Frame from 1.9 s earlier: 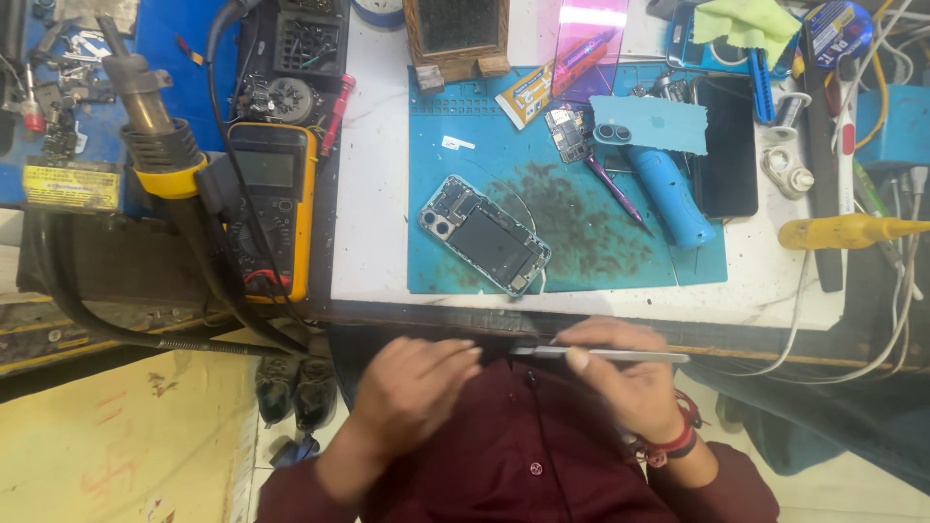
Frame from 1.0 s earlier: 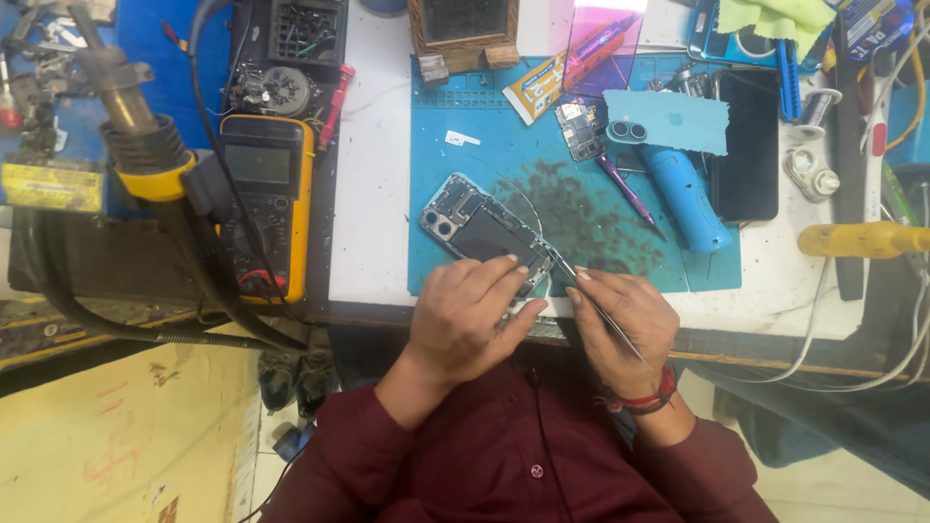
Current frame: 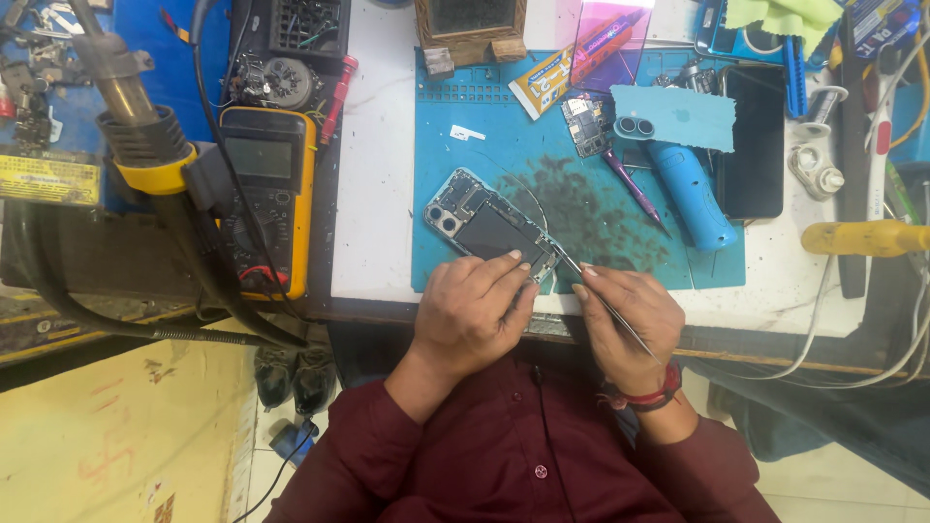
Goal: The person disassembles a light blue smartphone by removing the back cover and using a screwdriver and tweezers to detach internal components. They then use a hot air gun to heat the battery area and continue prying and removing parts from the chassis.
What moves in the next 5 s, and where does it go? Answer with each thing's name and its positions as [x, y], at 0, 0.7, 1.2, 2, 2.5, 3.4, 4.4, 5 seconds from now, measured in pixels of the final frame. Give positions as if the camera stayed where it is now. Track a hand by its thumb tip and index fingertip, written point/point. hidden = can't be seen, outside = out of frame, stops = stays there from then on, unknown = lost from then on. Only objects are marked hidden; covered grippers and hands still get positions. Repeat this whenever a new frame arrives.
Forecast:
opened light blue smartphone chassis: [491, 230] [491, 230] [491, 230] [497, 232] [429, 225] [360, 225] [491, 236] [489, 230]
metal tweezers: [604, 301] [625, 297] [616, 356] [647, 298] [588, 227] hidden [630, 385] [664, 329]
left hand: [532, 288]/[526, 269] [530, 284]/[526, 268] [523, 345]/[529, 324] [551, 290]/[444, 174] [488, 282]/[339, 151] [428, 280]/[246, 175] [535, 298]/[428, 159] [537, 350]/[517, 329]
right hand: [581, 286]/[587, 270] [600, 277]/[606, 262] [580, 348]/[578, 333] [622, 287]/[621, 262] [531, 293]/[565, 237] [434, 340]/[430, 272] [591, 341]/[601, 316] [629, 323]/[602, 301]

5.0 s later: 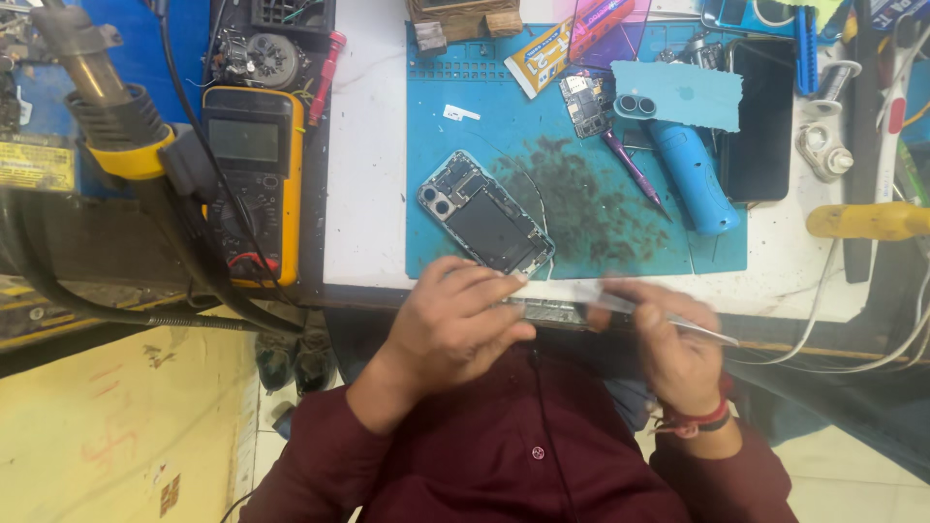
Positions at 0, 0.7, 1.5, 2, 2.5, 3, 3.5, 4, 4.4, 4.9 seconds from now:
metal tweezers: [661, 317] [589, 296] [568, 288] [553, 278] [539, 254] [601, 222] [621, 340] [620, 219] stops
blue rotary tool with metal rod: [693, 179] [693, 179] [693, 179] [693, 179] [693, 179] [693, 179] [693, 179] [693, 179] [690, 179] [707, 333]
light blue phone back cover: [677, 94] [677, 94] [677, 94] [677, 94] [677, 94] [677, 94] [677, 94] [677, 94] [677, 94] [705, 152]
left hand: [531, 337]/[512, 317] [532, 278]/[522, 239] [529, 274]/[519, 237] [522, 275]/[515, 241] [521, 276]/[513, 242] [528, 275]/[519, 238] [525, 343]/[527, 320] [491, 367]/[465, 375] [534, 385]/[514, 380] [527, 323]/[519, 306]
right hand: [626, 311]/[599, 288] [560, 268]/[558, 246] [542, 258]/[538, 236] [525, 242]/[520, 219] [510, 224]/[507, 200] [574, 212]/[578, 182] [596, 331]/[580, 321] [634, 220]/[654, 206] [669, 187]/[709, 150] [705, 318]/[692, 291]

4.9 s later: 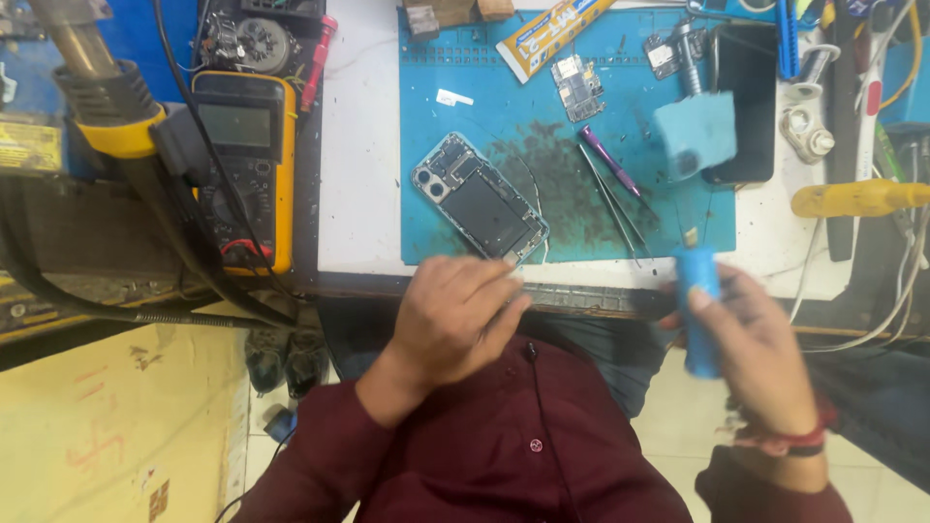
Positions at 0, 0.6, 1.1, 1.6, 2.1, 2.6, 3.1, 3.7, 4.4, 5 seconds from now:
blue rotary tool with metal rod: [700, 312] [690, 319] [618, 335] [617, 325] [615, 325] [612, 324] [605, 319] [604, 312] [603, 309] [598, 298]
light blue phone back cover: [695, 134] [670, 132] stops
small razor blade: [652, 272] [649, 270] hidden hidden hidden hidden [587, 266] hidden hidden hidden
left hand: [526, 302]/[518, 284] [544, 274]/[540, 249] [536, 261]/[535, 220] stops
right hand: [699, 295]/[684, 271] [710, 288]/[659, 285] [589, 334]/[625, 299] [584, 320]/[620, 285] [582, 320]/[617, 286] [580, 320]/[614, 286] [575, 314]/[607, 280] [573, 309]/[605, 276] [572, 304]/[602, 271] [567, 294]/[599, 263]

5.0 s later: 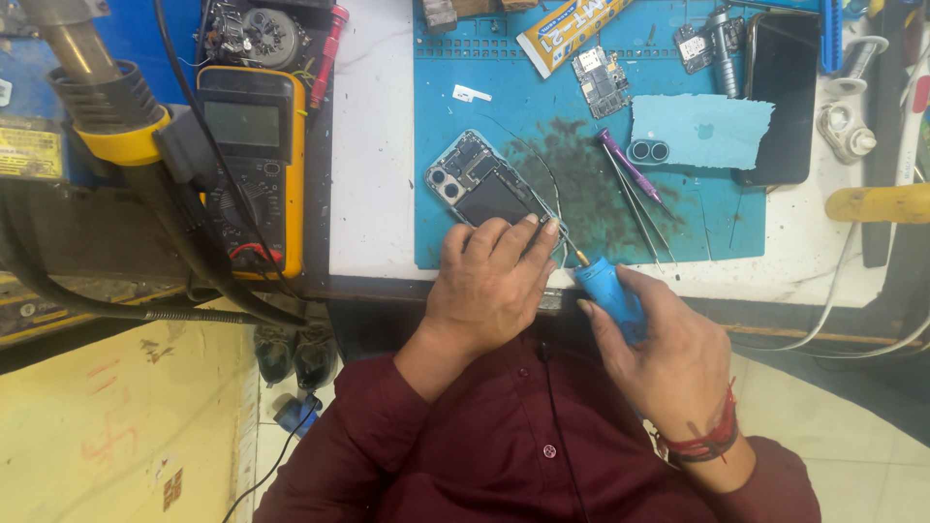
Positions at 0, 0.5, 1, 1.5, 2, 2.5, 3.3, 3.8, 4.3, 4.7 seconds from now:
blue rotary tool with metal rod: [619, 307] [614, 298] [608, 290] [609, 285] [606, 282] [665, 292] [711, 336] [775, 304] [742, 320] [703, 308]
small razor blade: hidden hidden hidden hidden hidden hidden [656, 323] [752, 247] [719, 257] [689, 265]
left hand: [549, 267]/[550, 223] [550, 266]/[550, 221] [549, 265]/[550, 220] [548, 266]/[549, 217] [551, 267]/[549, 219] [550, 282]/[552, 240] [594, 290]/[598, 286] [724, 254]/[706, 187] [713, 296]/[746, 262] [675, 271]/[690, 258]
right hand: [588, 304]/[623, 272] [584, 298]/[618, 263] [580, 291]/[613, 252] [578, 285]/[610, 247] [576, 284]/[605, 244] [634, 288]/[678, 254] [694, 358]/[716, 309] [794, 301]/[774, 257] [786, 318]/[726, 273] [737, 307]/[693, 256]

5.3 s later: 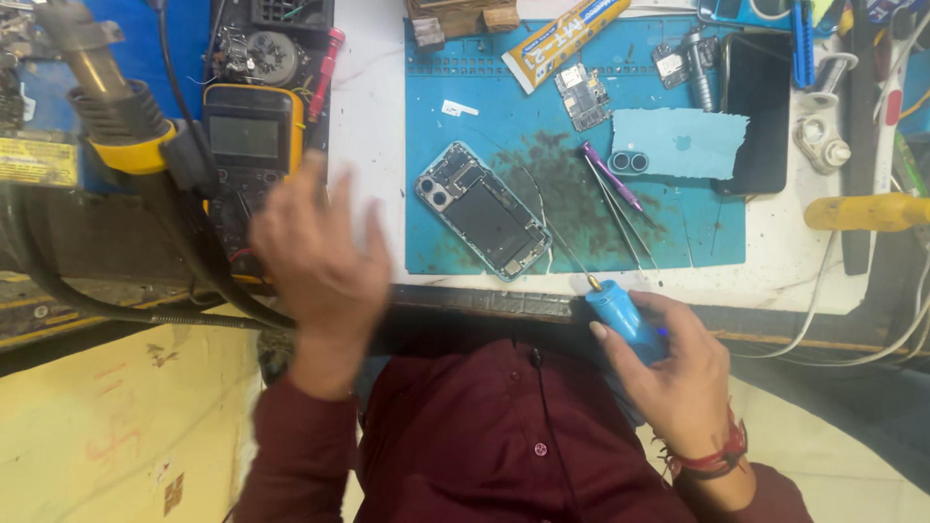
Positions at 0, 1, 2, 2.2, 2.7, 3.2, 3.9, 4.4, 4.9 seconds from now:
blue rotary tool with metal rod: [629, 327] [630, 339] [631, 335] [630, 334] [631, 333] [627, 333] [617, 325] [611, 318] [607, 315]
left hand: [376, 211]/[354, 182] [526, 283]/[548, 243] [527, 282]/[549, 243] [525, 281]/[549, 241] [525, 282]/[549, 243] [524, 282]/[548, 243] [526, 280]/[548, 242] [523, 282]/[548, 242] [529, 276]/[532, 230]
right hand: [603, 330]/[636, 297] [602, 336]/[634, 306] [604, 333]/[634, 304] [604, 332]/[634, 305] [606, 331]/[634, 305] [601, 330]/[631, 304] [591, 324]/[621, 295] [585, 316]/[614, 289] [581, 312]/[607, 284]

